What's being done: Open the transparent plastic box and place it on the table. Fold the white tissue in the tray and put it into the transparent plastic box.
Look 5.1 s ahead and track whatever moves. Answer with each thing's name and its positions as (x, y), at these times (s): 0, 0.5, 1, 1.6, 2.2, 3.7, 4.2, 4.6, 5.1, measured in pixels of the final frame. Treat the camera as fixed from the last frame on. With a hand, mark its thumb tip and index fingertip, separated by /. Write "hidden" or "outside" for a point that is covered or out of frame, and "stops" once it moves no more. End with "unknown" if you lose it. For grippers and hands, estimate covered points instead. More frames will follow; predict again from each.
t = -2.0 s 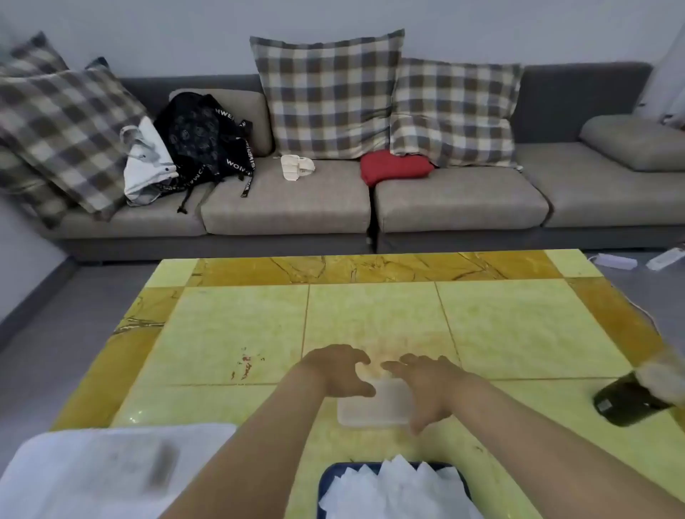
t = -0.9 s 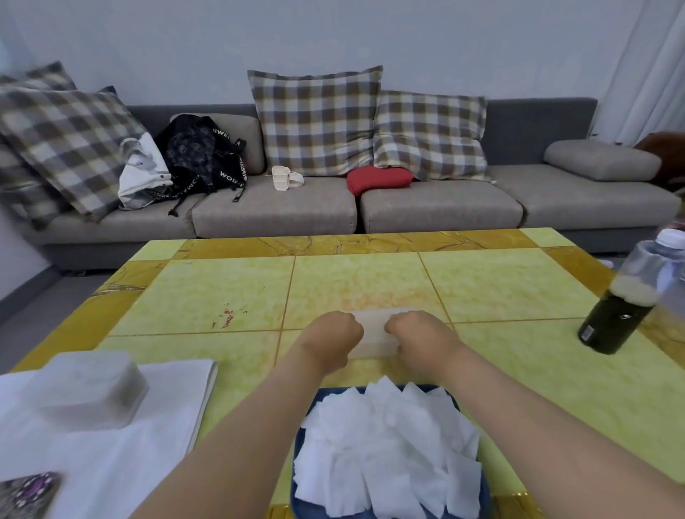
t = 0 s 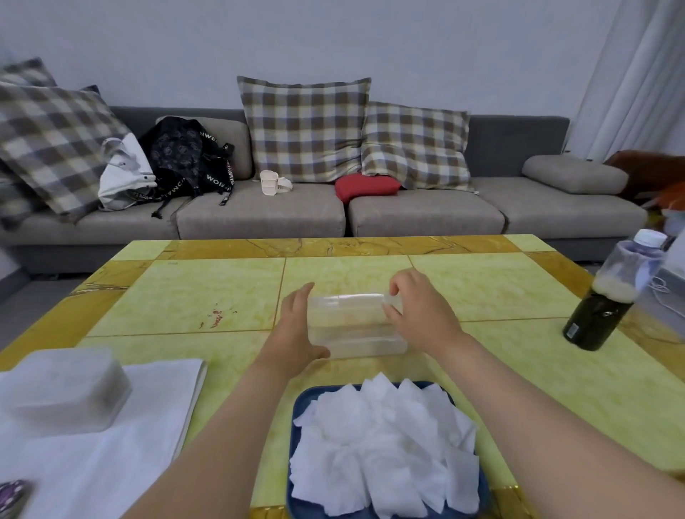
transparent plastic box with hinged lid: (356, 325) (360, 321) (356, 328) (368, 329) stops
small stack of white tissues: hidden (374, 366) hidden hidden hidden (375, 345) (354, 347) (355, 353) (373, 352)
left hand: (331, 352)/(312, 284) (333, 319)/(317, 285) (321, 333)/(323, 304) (348, 326)/(351, 308) (385, 367)/(387, 377) (370, 324)/(378, 332) (346, 348)/(352, 336) (348, 349)/(352, 345) (381, 343)/(373, 343)
right hand: (389, 302)/(394, 292) (384, 319)/(403, 272) (380, 330)/(382, 294) (386, 321)/(380, 305) (402, 404)/(403, 395) (373, 335)/(375, 331) (403, 398)/(391, 385) (402, 379)/(400, 375) (383, 333)/(384, 324)

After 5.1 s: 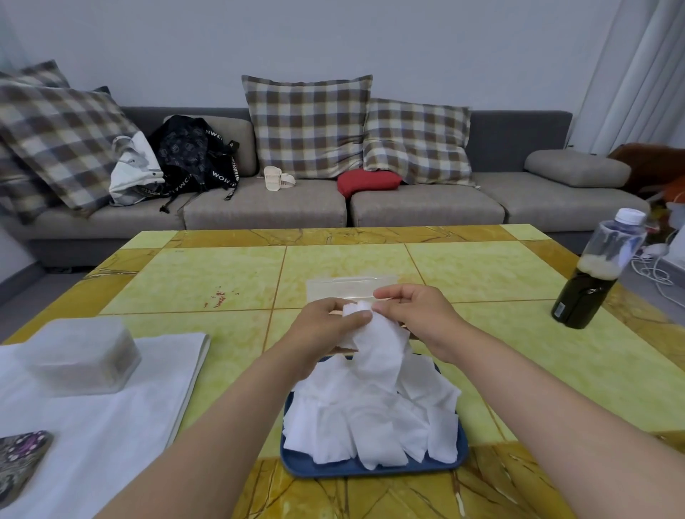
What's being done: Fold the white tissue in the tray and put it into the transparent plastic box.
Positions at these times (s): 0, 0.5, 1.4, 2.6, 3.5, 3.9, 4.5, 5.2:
small stack of white tissues: (362, 321) (355, 333) (350, 324) (337, 314) (341, 305) (360, 324) (351, 313) (358, 301)
left hand: (369, 312)/(363, 314) (339, 317)/(347, 319) (341, 320)/(345, 316) (332, 319)/(333, 308) (332, 297)/(339, 300) (357, 309)/(369, 313) (336, 300)/(344, 304) (340, 283)/(360, 295)
right hand: (371, 303)/(373, 295) (375, 335)/(382, 323) (387, 353)/(388, 345) (383, 380)/(368, 354) (377, 299)/(371, 297) (376, 299)/(384, 289) (390, 300)/(388, 300) (371, 299)/(374, 303)

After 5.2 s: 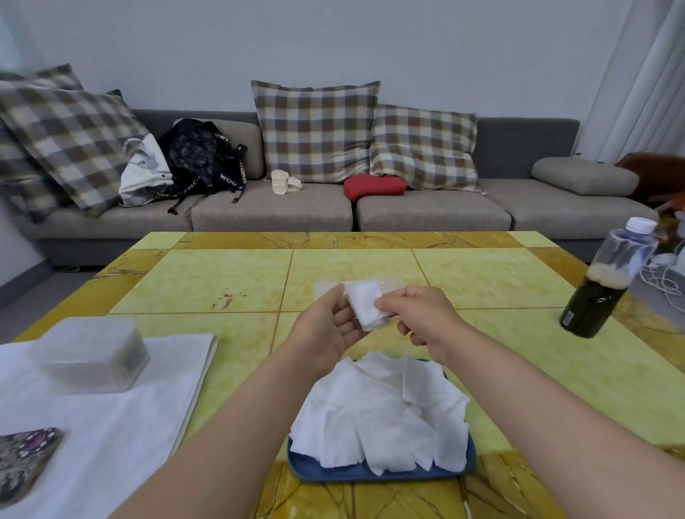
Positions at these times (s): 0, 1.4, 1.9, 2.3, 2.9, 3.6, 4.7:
transparent plastic box with hinged lid: (351, 287) (351, 287) (351, 287) (351, 287) (351, 287) (361, 295) (366, 301)
small stack of white tissues: (366, 305) (378, 322) (361, 324) (366, 327) (378, 315) (380, 260) (339, 322)
left hand: (349, 287)/(369, 299) (366, 310)/(378, 314) (356, 326)/(362, 317) (361, 324)/(363, 317) (367, 297)/(377, 308) (331, 287)/(328, 264) (326, 317)/(325, 298)
right hand: (380, 303)/(382, 308) (378, 304)/(375, 295) (407, 372)/(397, 358) (401, 333)/(398, 336) (372, 307)/(377, 285) (384, 254)/(384, 254) (333, 324)/(354, 323)

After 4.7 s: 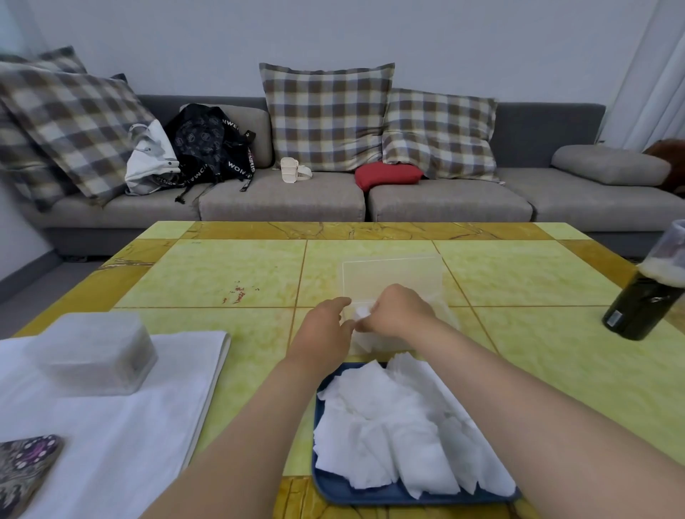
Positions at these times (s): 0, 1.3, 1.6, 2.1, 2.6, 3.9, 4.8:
transparent plastic box with hinged lid: (398, 300) (414, 304) stops
small stack of white tissues: hidden (403, 369) (404, 371) (404, 326) (377, 319) (402, 327) (432, 332)
left hand: (349, 315)/(347, 293) (397, 338)/(400, 329) (400, 356)/(392, 365) (395, 319)/(390, 324) (365, 311)/(366, 318) (403, 324)/(399, 329) (417, 328)/(427, 330)
right hand: (355, 323)/(379, 321) (414, 378)/(419, 357) (416, 379)/(417, 374) (418, 313)/(417, 311) (408, 376)/(398, 365) (463, 383)/(448, 365) (428, 323)/(428, 316)

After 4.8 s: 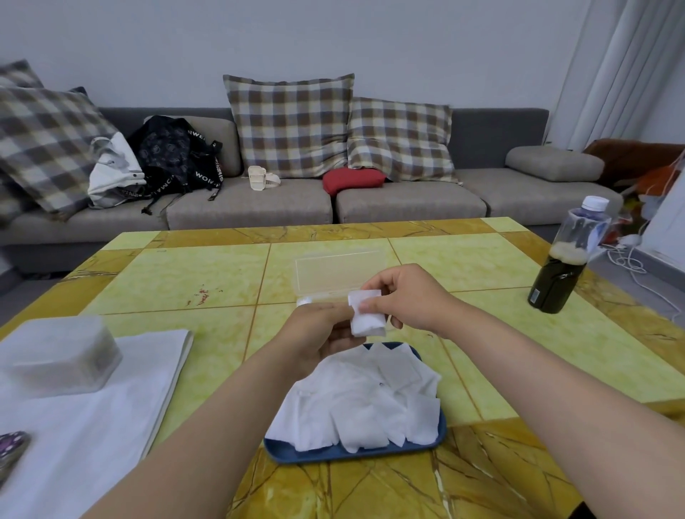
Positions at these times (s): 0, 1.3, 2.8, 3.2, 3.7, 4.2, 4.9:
small stack of white tissues: (366, 312) (364, 314) (370, 314) (361, 314) (346, 315) (343, 317) (355, 305)
left hand: (353, 310)/(364, 312) (356, 315)/(360, 316) (358, 310)/(365, 315) (358, 313)/(360, 312) (342, 317)/(342, 314) (334, 313)/(337, 319) (335, 304)/(339, 310)
right hand: (361, 305)/(362, 299) (373, 301)/(373, 299) (371, 305)/(370, 298) (362, 298)/(370, 291) (376, 353)/(375, 346) (381, 357)/(381, 353) (365, 297)/(362, 296)

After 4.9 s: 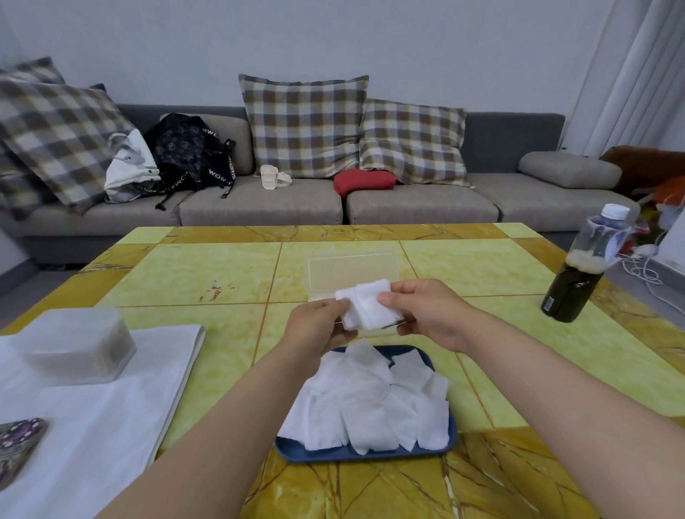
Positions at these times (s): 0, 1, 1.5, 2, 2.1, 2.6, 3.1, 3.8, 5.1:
transparent plastic box with hinged lid: (353, 282) (353, 282) (353, 302) (348, 298) (350, 298) (352, 290) (351, 289) (356, 293) (356, 293)
small stack of white tissues: (367, 306) (351, 289) (345, 292) (329, 314) (332, 313) (340, 314) (338, 316) (336, 304) (336, 304)
small stack of white tissues: hidden hidden hidden hidden hidden hidden hidden (363, 355) (360, 320)
left hand: (347, 305)/(351, 311) (347, 289)/(354, 290) (313, 299)/(310, 289) (308, 299)/(311, 287) (313, 294)/(318, 283) (339, 318)/(336, 292) (338, 322)/(335, 291) (354, 340)/(354, 339) (352, 315)/(353, 319)
right hand: (378, 299)/(374, 298) (351, 287)/(351, 290) (355, 293)/(370, 282) (331, 284)/(344, 305) (349, 286)/(347, 302) (341, 304)/(340, 311) (352, 313)/(344, 326) (376, 371)/(372, 358) (403, 350)/(403, 348)

